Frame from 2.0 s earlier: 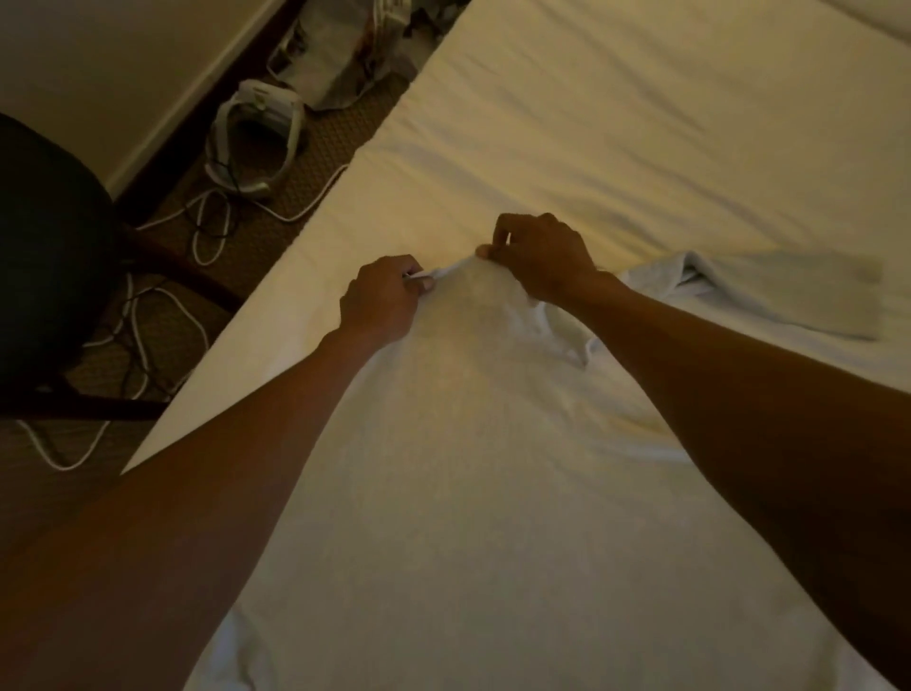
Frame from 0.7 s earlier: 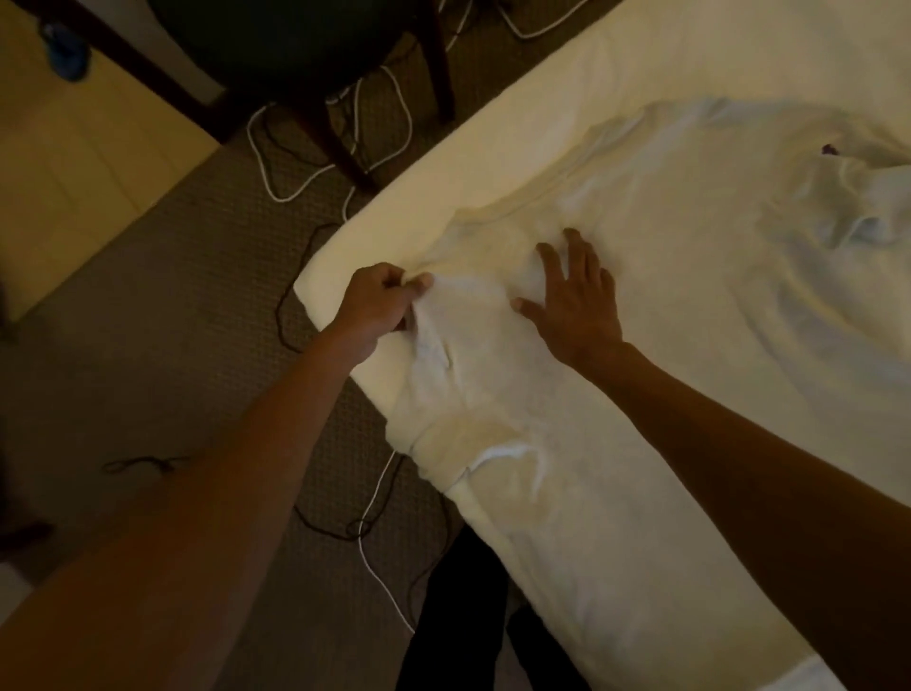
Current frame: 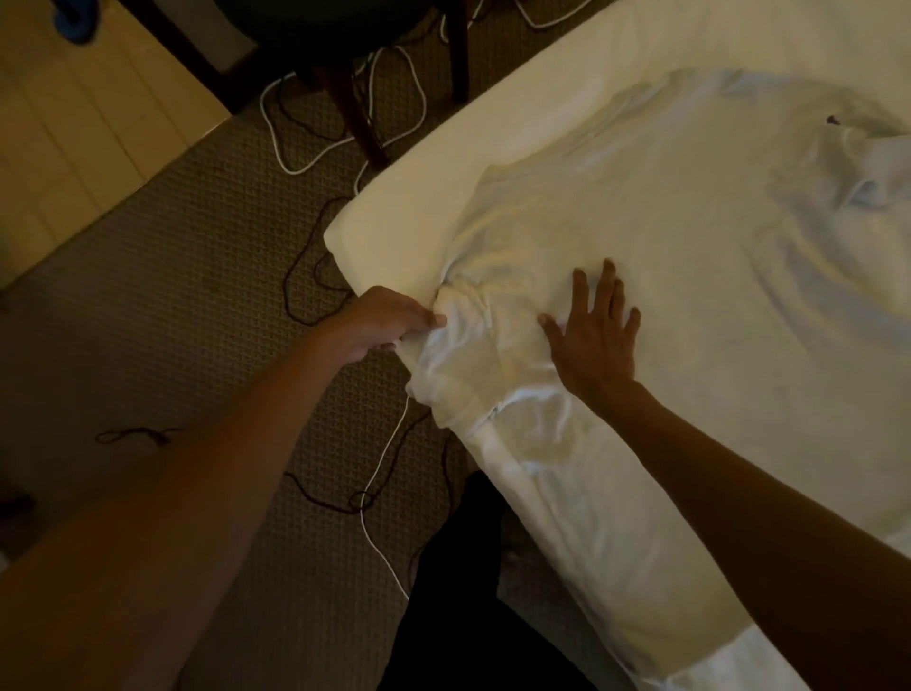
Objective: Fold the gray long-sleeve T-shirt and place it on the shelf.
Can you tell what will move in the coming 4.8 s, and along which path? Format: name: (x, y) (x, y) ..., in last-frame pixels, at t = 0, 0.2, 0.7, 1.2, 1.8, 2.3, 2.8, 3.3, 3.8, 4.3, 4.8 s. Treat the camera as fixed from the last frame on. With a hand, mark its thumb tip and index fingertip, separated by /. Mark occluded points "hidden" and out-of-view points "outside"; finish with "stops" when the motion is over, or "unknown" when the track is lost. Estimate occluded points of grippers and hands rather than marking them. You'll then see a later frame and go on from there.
gray long-sleeve T-shirt: (740, 349) (737, 361) (701, 370) (704, 381) (661, 358) (662, 374) (681, 401) (750, 410) (786, 355) (753, 335) (825, 320)
left hand: (445, 321)/(431, 329) (426, 312)/(425, 322) (436, 354)/(415, 335) (401, 343)/(394, 347) (400, 375)/(402, 371) (380, 391)/(386, 390) (408, 417)/(402, 403) (490, 277)/(469, 272) (674, 175)/(646, 175) (504, 317)/(483, 314) (693, 237)/(683, 221)
right hand: (546, 317)/(583, 273) (536, 362)/(574, 320) (535, 451)/(605, 409) (534, 451)/(606, 410) (545, 468)/(581, 442) (634, 579)/(625, 591) (666, 617)/(645, 618) (756, 664)/(747, 681) (879, 522)/(878, 513) (602, 353)/(596, 370) (734, 287)/(726, 291)

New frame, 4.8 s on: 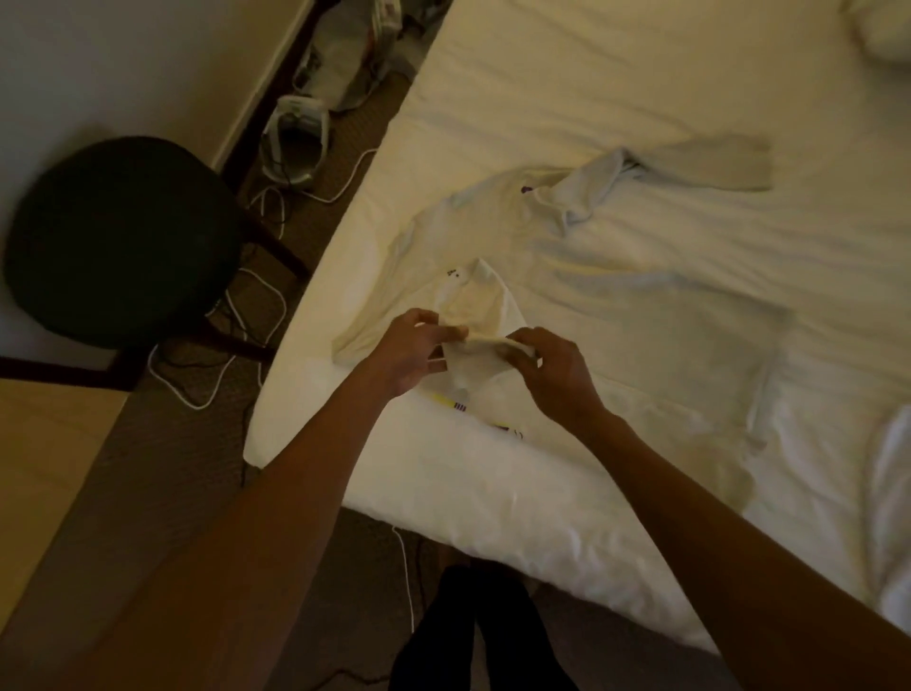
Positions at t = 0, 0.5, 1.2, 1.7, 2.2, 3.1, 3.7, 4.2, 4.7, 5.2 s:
gray long-sleeve T-shirt: (562, 335) (574, 341) (563, 335) (552, 332) (554, 334) (549, 331) (547, 327) (549, 327) (551, 326) (582, 336)
left hand: (463, 332)/(453, 325) (439, 305)/(429, 285) (442, 303)/(428, 291) (398, 329)/(403, 325) (378, 369)/(394, 363) (415, 339)/(414, 341) (397, 337)/(386, 342) (364, 356)/(366, 341) (579, 374)/(582, 361) (637, 445)/(633, 431)
right hand: (502, 348)/(504, 349) (688, 230)/(682, 248) (528, 296)/(544, 262) (603, 334)/(592, 323) (612, 441)/(598, 421) (477, 337)/(505, 348) (508, 321)/(530, 321) (534, 312)/(548, 317) (697, 399)/(717, 372) (713, 382)/(721, 387)

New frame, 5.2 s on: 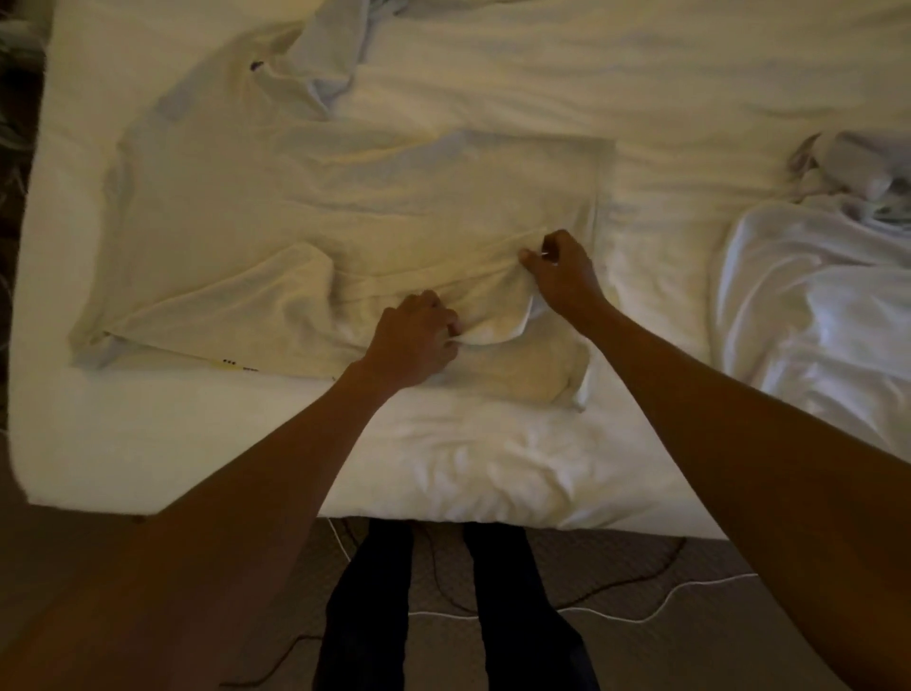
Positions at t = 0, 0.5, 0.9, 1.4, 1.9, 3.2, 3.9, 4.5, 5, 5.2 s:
gray long-sleeve T-shirt: (356, 242) (377, 241) (376, 244) (370, 242) (381, 241) (318, 241) (351, 241) (359, 235) stops
left hand: (456, 351)/(454, 336) (454, 365)/(453, 362) (478, 386)/(473, 374) (482, 310)/(477, 297) (451, 298)/(450, 269) (252, 295)/(238, 254) (371, 301)/(368, 263) (316, 19)/(321, 17) outside/(326, 9) (334, 6)/(341, 15)
right hand: (520, 252)/(535, 256) (562, 300)/(554, 302) (581, 319)/(617, 319) (614, 330)/(616, 335) (597, 330)/(613, 302) (352, 323)/(361, 294) (503, 326)/(525, 289) (493, 103)/(497, 113) outside/(441, 2) outside/(440, 9)

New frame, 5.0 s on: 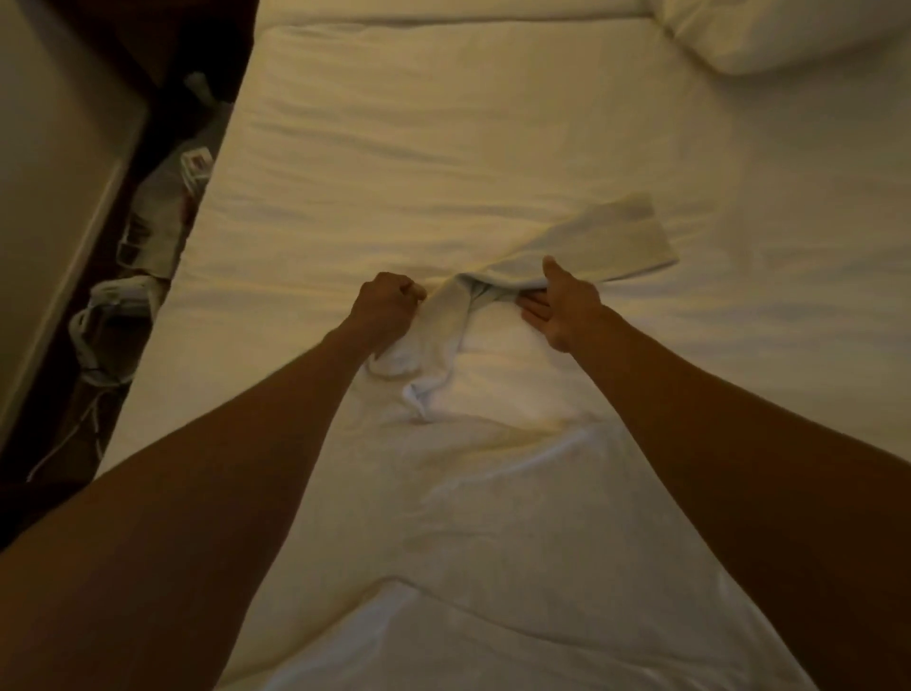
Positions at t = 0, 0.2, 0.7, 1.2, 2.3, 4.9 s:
gray long-sleeve T-shirt: (463, 563) (456, 561) (460, 563) outside (475, 663) outside
left hand: (413, 291)/(422, 299) (433, 303)/(438, 306) (361, 286)/(375, 296) (233, 300)/(282, 274) (232, 580)/(234, 588) (199, 597)/(182, 610)
right hand: (538, 255)/(539, 280) (540, 257)/(537, 284) (546, 208)/(551, 204) (383, 134)/(397, 200) (618, 577)/(619, 598) outside

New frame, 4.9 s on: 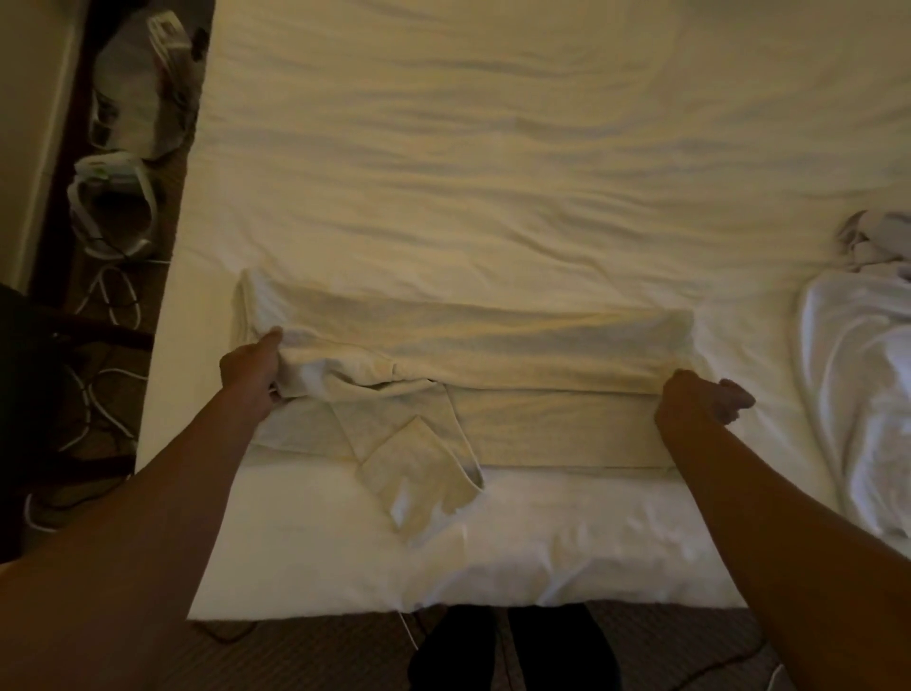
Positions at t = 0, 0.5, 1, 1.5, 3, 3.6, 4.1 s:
left hand: (284, 329)/(266, 352) (294, 336)/(262, 345) (267, 272)/(256, 298) (249, 280)/(230, 299) (329, 379)/(326, 348) (297, 332)/(300, 352) (295, 297)/(293, 309)
right hand: (697, 386)/(724, 387) (611, 331)/(618, 313) (367, 322)/(377, 300) (382, 311)/(384, 296) (503, 351)/(516, 300) (450, 323)/(475, 319) (479, 295)/(486, 270)

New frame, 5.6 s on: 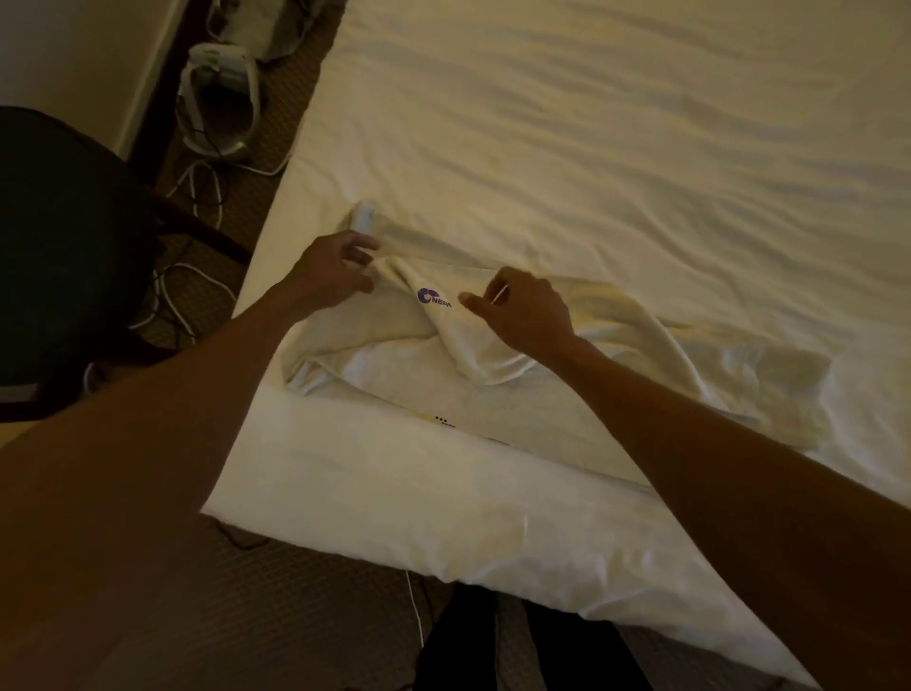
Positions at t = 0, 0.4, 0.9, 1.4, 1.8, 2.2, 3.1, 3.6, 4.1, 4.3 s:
gray long-sleeve T-shirt: (548, 378) (540, 370) (537, 371) (540, 369) (542, 368) (548, 375) (579, 378) (577, 391) (561, 374) (580, 387)
left hand: (370, 290)/(378, 254) (359, 268)/(378, 253) (369, 245)/(353, 252) (408, 233)/(395, 226) (493, 318)/(493, 277) (488, 319)/(494, 281) (540, 369)/(552, 348) (534, 400)/(534, 381) (796, 525)/(767, 476) (815, 576)/(801, 497)
right hand: (458, 293)/(488, 305) (520, 334)/(520, 320) (521, 290)/(535, 273) (562, 282)/(593, 261) (629, 324)/(649, 321) (694, 346)/(738, 370) (818, 374)/(819, 387) (815, 392)/(815, 396) (819, 382)/(846, 383) (815, 373)/(825, 380)

